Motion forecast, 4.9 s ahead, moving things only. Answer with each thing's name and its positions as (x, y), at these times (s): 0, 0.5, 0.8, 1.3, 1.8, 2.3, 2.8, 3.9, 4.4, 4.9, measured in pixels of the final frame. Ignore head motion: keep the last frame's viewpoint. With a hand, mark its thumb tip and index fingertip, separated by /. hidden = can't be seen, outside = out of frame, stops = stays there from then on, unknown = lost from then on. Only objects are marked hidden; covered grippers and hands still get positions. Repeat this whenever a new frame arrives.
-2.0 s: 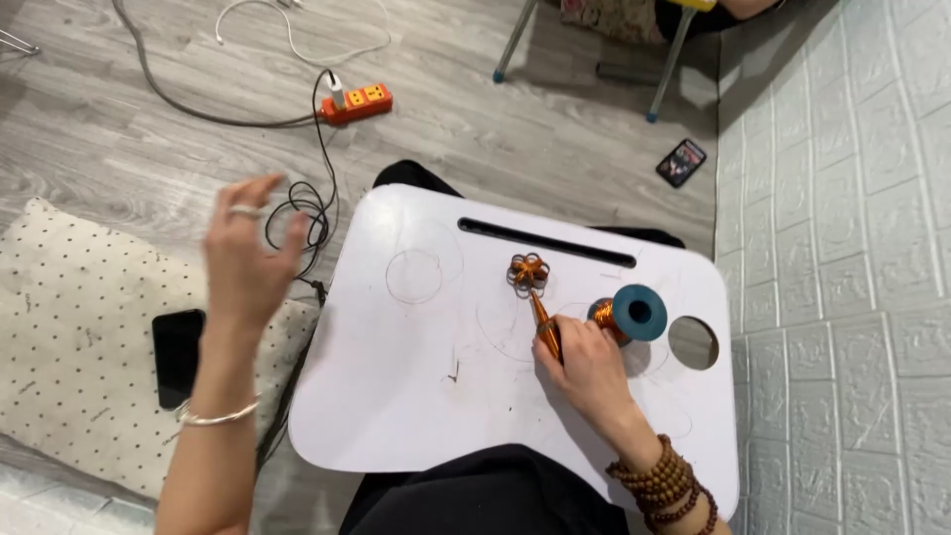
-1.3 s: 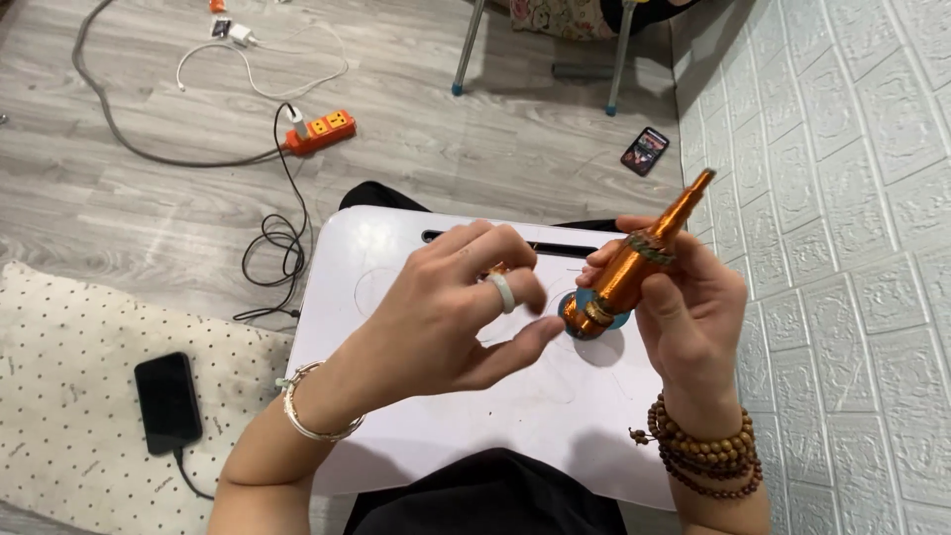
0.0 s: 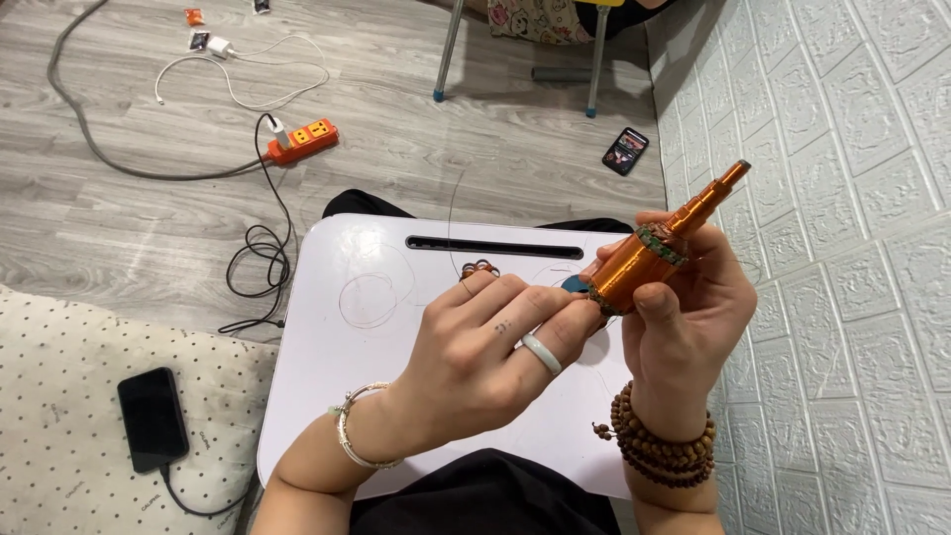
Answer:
copper wire-wrapped tapered ornament: (643, 259) (621, 282) (628, 293) (633, 307) (632, 309) (629, 306) (626, 278) (570, 230) (595, 248) (594, 251)
left hand: (591, 319)/(593, 301) (581, 344)/(578, 312) (594, 328)/(590, 301) (594, 334)/(589, 312) (589, 335)/(585, 309) (582, 335)/(575, 307) (594, 316)/(590, 267) (587, 261)/(575, 192) (597, 289)/(595, 190) (600, 287)/(591, 201)
right hand: (647, 300)/(661, 219) (602, 348)/(614, 240) (608, 355)/(649, 246) (607, 356)/(665, 269) (624, 363)/(667, 266) (615, 364)/(653, 266) (661, 322)/(644, 219) (629, 272)/(646, 258) (610, 274)/(632, 267) (605, 282)/(624, 272)

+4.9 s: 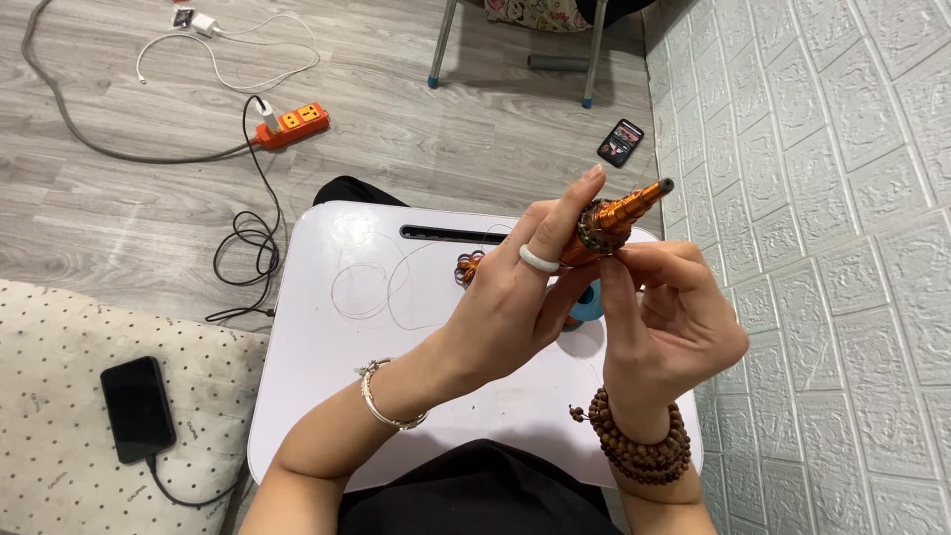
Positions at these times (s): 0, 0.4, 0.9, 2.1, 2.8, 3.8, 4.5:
copper wire-wrapped tapered ornament: (597, 232) (601, 232) (612, 242) (623, 237) (584, 216) (606, 240) (602, 234)
left hand: (602, 269)/(596, 179) (602, 270)/(604, 178) (609, 284)/(621, 195) (611, 276)/(625, 189) (579, 261)/(591, 166) (585, 281)/(621, 199) (579, 286)/(617, 194)
right hand: (607, 264)/(627, 254) (610, 263)/(630, 249) (639, 258)/(662, 257) (636, 265)/(658, 250) (674, 249)/(693, 245) (621, 259)/(641, 252) (617, 262)/(620, 234)

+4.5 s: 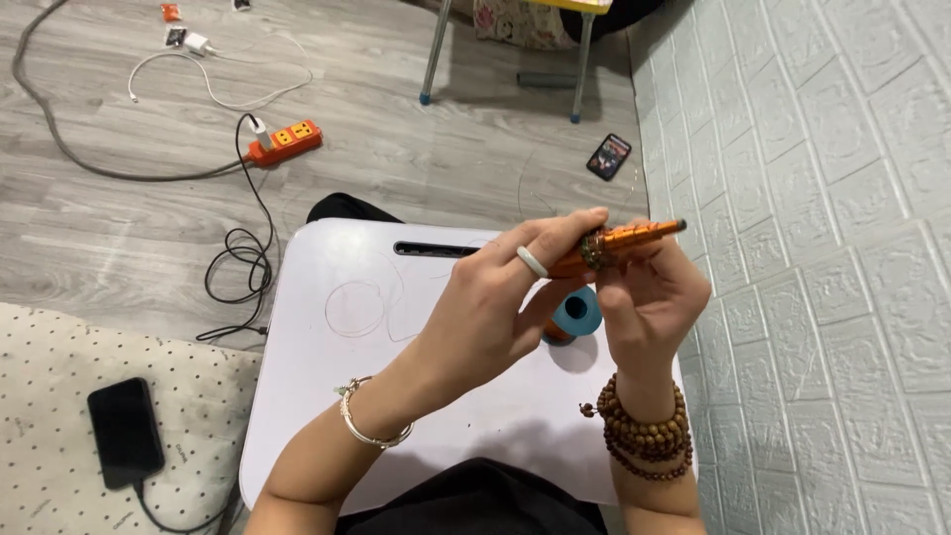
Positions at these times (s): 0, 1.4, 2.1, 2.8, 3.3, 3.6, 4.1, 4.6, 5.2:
copper wire-wrapped tapered ornament: (588, 251) (551, 238) (534, 221) (525, 217) (472, 172) (488, 191) (556, 252) (567, 262) (578, 272)
left hand: (569, 302)/(602, 213) (548, 273)/(563, 193) (539, 256)/(543, 182) (526, 253)/(535, 177) (464, 182)/(491, 131) (482, 211)/(509, 145) (558, 284)/(578, 202) (568, 295)/(588, 216) (573, 305)/(596, 229)
right hand: (605, 276)/(607, 249) (686, 291)/(678, 315) (780, 385)/(718, 317) (928, 470)/(912, 429) (934, 528)/outside (859, 433)/(789, 408) (572, 283)/(595, 263) (578, 290)/(594, 272) (601, 294)/(611, 280)

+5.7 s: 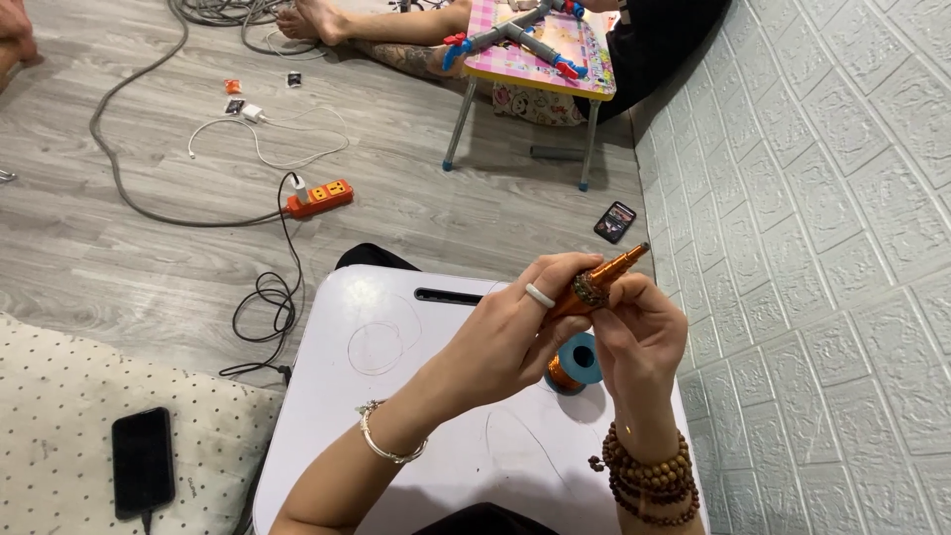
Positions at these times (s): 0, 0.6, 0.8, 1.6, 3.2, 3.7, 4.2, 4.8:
copper wire-wrapped tapered ornament: (581, 293) (585, 299) (576, 289) (571, 283) (486, 235) (520, 265) (533, 280) (541, 280)
left hand: (583, 319)/(597, 257) (590, 323)/(601, 264) (583, 315)/(590, 253) (573, 304)/(582, 247) (493, 252)/(492, 195) (522, 293)/(530, 225) (530, 301)/(547, 233) (535, 308)/(557, 241)
right hand: (597, 313)/(609, 314) (608, 310)/(616, 311) (616, 292)/(620, 302) (643, 309)/(615, 319) outside (580, 325)/(598, 291) (552, 327)/(567, 318) (549, 335)/(574, 318)

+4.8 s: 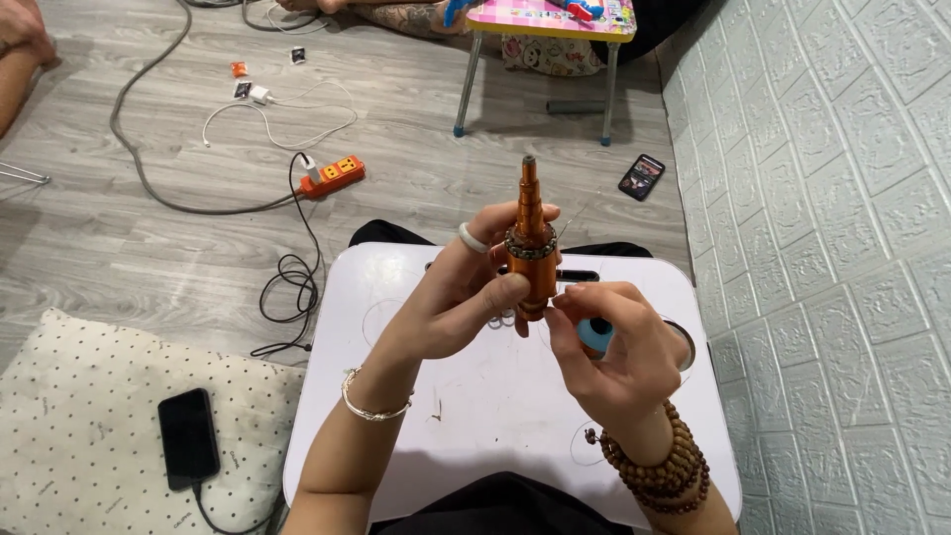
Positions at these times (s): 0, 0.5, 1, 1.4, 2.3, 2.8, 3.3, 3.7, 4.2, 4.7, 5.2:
copper wire-wrapped tapered ornament: (532, 256) (536, 263) (529, 248) (473, 234) (525, 272) (558, 286) (563, 297) (563, 294) (567, 301) (558, 294) (523, 267)
left hand: (527, 286)/(547, 211) (529, 285)/(550, 214) (523, 276)/(536, 202) (471, 254)/(464, 176) (524, 293)/(546, 226) (554, 317)/(573, 247) (558, 329)/(581, 267) (562, 327)/(582, 262) (566, 328)/(588, 267) (559, 329)/(575, 270) (522, 287)/(542, 232)
right hand: (549, 312)/(572, 293) (553, 310)/(566, 301) (573, 304)/(584, 302) (587, 270)/(583, 260) (763, 276)/(777, 276) (568, 319)/(589, 296) (580, 323)/(590, 302) (593, 315)/(604, 295) (592, 307)/(598, 309) (596, 317)/(587, 309) (648, 357)/(604, 337)

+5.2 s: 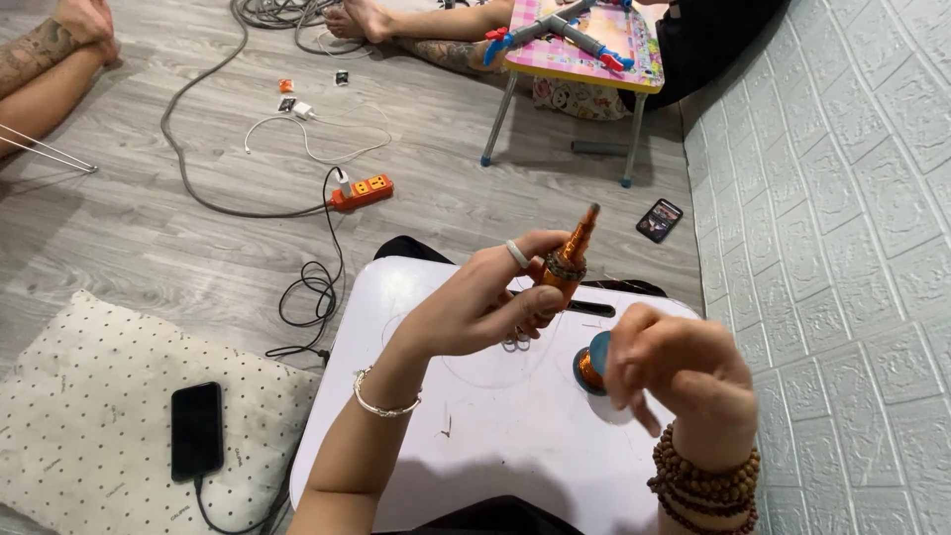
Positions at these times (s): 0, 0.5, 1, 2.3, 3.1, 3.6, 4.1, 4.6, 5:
copper wire-wrapped tapered ornament: (559, 278) (548, 266) (541, 268) (518, 249) (519, 279) (529, 283) (420, 212) (272, 171) (509, 259)
left hand: (557, 296)/(580, 247) (543, 284)/(569, 239) (537, 287)/(564, 243) (512, 263)/(538, 226) (502, 282)/(548, 247) (515, 289)/(555, 253) (404, 223)/(436, 167) (247, 185)/(250, 121) (511, 276)/(522, 222)
right hand: (672, 373)/(632, 349) (835, 439)/(709, 382) (727, 431)/(694, 427) (894, 464)/(914, 507) (737, 452)/(707, 408) (548, 341)/(545, 332) (575, 364)/(577, 367) (609, 436)/(612, 439) (574, 368)/(575, 303)

